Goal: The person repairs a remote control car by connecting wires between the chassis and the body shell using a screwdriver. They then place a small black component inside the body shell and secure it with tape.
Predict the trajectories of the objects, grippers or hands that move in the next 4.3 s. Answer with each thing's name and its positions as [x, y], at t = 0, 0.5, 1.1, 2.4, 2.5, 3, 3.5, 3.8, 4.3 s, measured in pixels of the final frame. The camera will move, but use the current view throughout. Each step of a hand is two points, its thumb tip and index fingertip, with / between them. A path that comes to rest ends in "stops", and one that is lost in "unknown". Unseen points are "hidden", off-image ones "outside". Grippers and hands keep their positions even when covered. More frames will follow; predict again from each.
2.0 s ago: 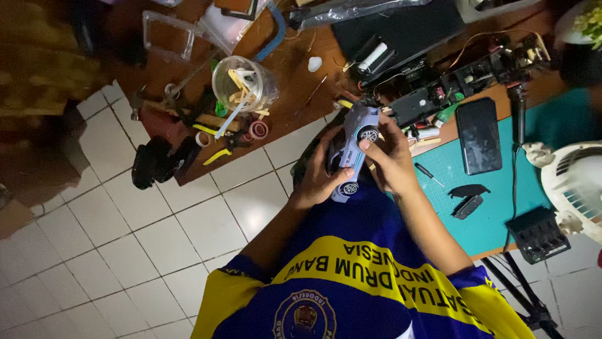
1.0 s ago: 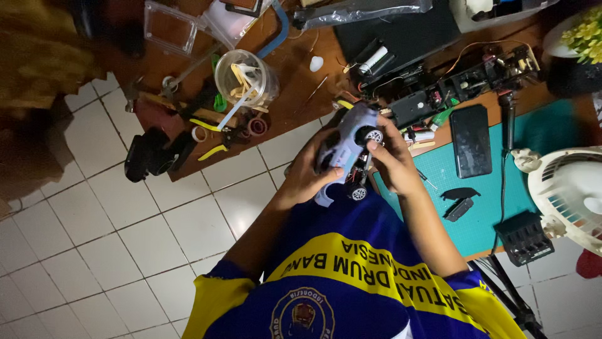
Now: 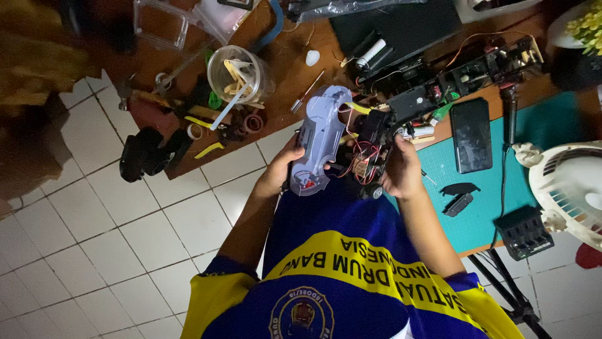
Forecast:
lavender car body shell: [319, 141] [311, 135] [317, 140] [326, 155] [326, 158] [322, 164] [336, 187] [353, 187] [363, 183]
black car chassis with wires: [371, 153] [374, 152] [377, 153] [380, 166] [376, 165] [368, 165] [381, 199] [392, 209] [384, 210]
left hand: [302, 150]/[320, 131] [292, 141]/[315, 130] [295, 143]/[327, 143] [303, 170]/[328, 154] [310, 173]/[319, 153] [305, 176]/[316, 157] [325, 202]/[329, 176] [341, 197]/[345, 176] [352, 192]/[354, 172]
right hand: [399, 135]/[367, 129] [401, 134]/[367, 122] [406, 136]/[370, 125] [410, 155]/[384, 140] [406, 156]/[384, 140] [394, 156]/[369, 145] [409, 192]/[380, 174] [420, 204]/[395, 187] [411, 200]/[397, 196]

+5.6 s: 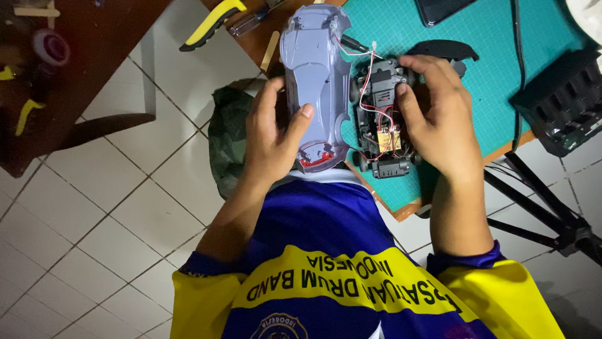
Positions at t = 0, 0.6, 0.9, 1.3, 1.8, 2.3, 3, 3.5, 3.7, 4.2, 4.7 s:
lavender car body shell: [316, 89] [320, 81] [322, 74] [321, 66] [325, 59] [324, 60] [329, 87] stops
black car chassis with wires: [385, 117] [378, 113] [382, 110] [384, 99] [388, 92] [390, 94] [395, 110] [405, 115] [405, 115] [402, 112] [385, 116]
blue-handled screwdriver: [263, 11] [263, 11] [263, 11] [263, 11] [263, 11] [263, 11] [263, 11] [259, 44] [257, 57] [253, 89] [328, 144]
left hand: [310, 106]/[294, 80] [309, 92]/[289, 68] [309, 86]/[291, 62] [307, 86]/[288, 58] [306, 90]/[284, 55] [304, 96]/[282, 56] [274, 59]/[263, 40] [284, 48]/[275, 23] [281, 55]/[266, 25] [260, 106]/[247, 91] [322, 180]/[319, 160]
right hand: [401, 86]/[405, 61] [408, 91]/[404, 68] [406, 135]/[423, 124] [392, 135]/[403, 126] [397, 125]/[407, 115] [403, 125]/[410, 118] [410, 138]/[416, 135] [419, 150]/[425, 147] [420, 150]/[425, 149] [418, 141]/[423, 142] [400, 138]/[407, 132]

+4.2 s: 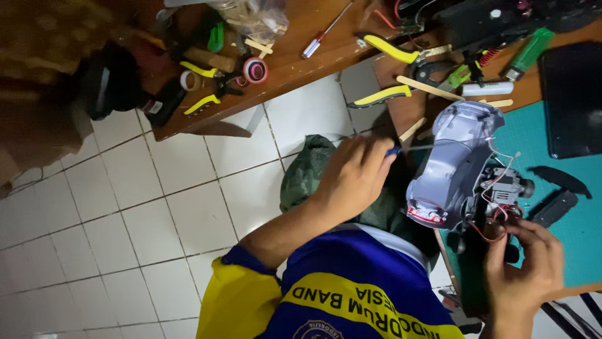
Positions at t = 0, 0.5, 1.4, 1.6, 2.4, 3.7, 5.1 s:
black car chassis with wires: [495, 205] [484, 204] [481, 196] [481, 195] [483, 196] stops
blue-handled screwdriver: [414, 148] [449, 215] [472, 212] [474, 213] [456, 214] [439, 225] [453, 212]
left hand: [393, 158]/[390, 144] [423, 237]/[427, 220] [431, 240]/[451, 227] [438, 242]/[453, 229] [428, 236]/[425, 216] [416, 250]/[419, 225] [423, 235]/[427, 220]
right hand: [501, 236]/[507, 238] [489, 226]/[500, 225] [481, 224]/[493, 225] stops

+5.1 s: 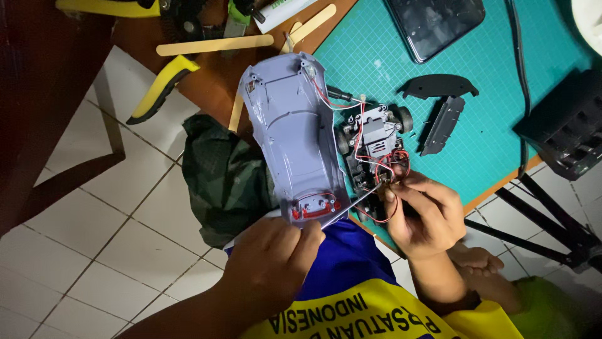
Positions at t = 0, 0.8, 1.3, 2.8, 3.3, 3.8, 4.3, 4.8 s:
black car chassis with wires: [378, 158] [381, 156] [381, 154] [377, 153] [379, 153] [384, 149] [404, 139] [435, 140]
blue-handled screwdriver: [332, 221] [329, 219] [348, 224] [333, 211] [334, 213] [335, 212] [290, 231] [204, 263]
left hand: [319, 247]/[316, 230] [318, 243]/[314, 223] [322, 270]/[328, 229] [307, 233]/[310, 214] [312, 235]/[312, 215] [312, 232]/[315, 212] [276, 251]/[267, 243] [205, 279]/[197, 269]
right hand: [390, 184]/[401, 184] [391, 185]/[401, 184] [390, 181]/[400, 182] [390, 180]/[400, 181] [391, 178]/[400, 180] [396, 175]/[406, 177] [413, 185]/[419, 181] [417, 162]/[426, 144]

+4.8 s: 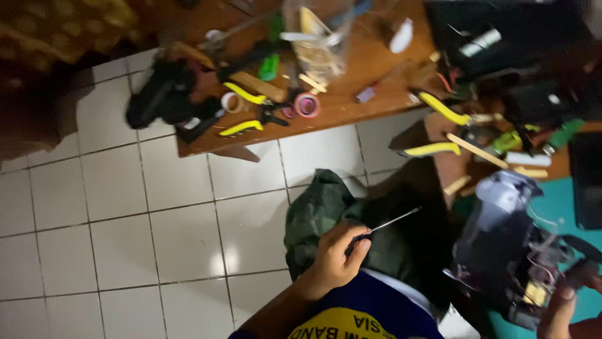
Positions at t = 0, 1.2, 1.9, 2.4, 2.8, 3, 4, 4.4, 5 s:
blue-handled screwdriver: [378, 229] [373, 257] outside outside outside [444, 334] outside outside [586, 338]
small screwdriver with red and clear handle: [381, 82] [381, 82] [381, 82] [381, 82] [381, 82] [381, 82] [491, 220] [552, 296] [560, 292]
left hand: [366, 241]/[366, 230] [320, 235]/[319, 225] [364, 254]/[366, 249] [374, 257]/[375, 253] [356, 253]/[352, 249] [363, 238]/[362, 236] [423, 171]/[423, 162] [523, 311]/[536, 295] [534, 306]/[560, 291]
right hand: [543, 275]/[558, 265] [367, 253]/[348, 247] outside outside outside/[403, 332] outside/[413, 325] outside outside outside

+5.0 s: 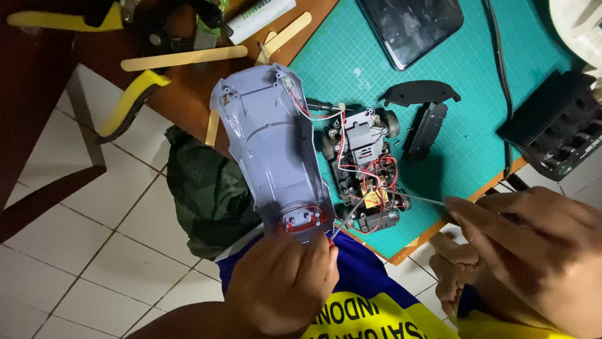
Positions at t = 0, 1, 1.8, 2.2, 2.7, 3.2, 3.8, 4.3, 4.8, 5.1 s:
blue-handled screwdriver: [436, 202] [448, 200] [445, 200] [441, 196] [441, 206] [442, 214] [441, 209] [436, 206] [442, 200] [441, 196]
small screwdriver with red and clear handle: [340, 229] [361, 230] [363, 240] [350, 239] [363, 245] [368, 253] [369, 251] [362, 243] [350, 242] [342, 239]
left hand: [334, 252]/[328, 240] [336, 249]/[336, 230] [341, 262]/[339, 246] [331, 257]/[326, 242] [342, 269]/[338, 251] [357, 268]/[349, 257] [358, 272]/[349, 258] [345, 272]/[339, 252] [332, 260]/[326, 243] [323, 254]/[318, 237]
right hand: [471, 242]/[460, 201] [470, 228]/[459, 198] [469, 214]/[459, 202] [466, 204]/[455, 193] [493, 248]/[462, 202] [475, 266]/[462, 216] [486, 267]/[453, 202] [464, 230]/[454, 212] [470, 211]/[459, 203] [468, 202]/[457, 194]

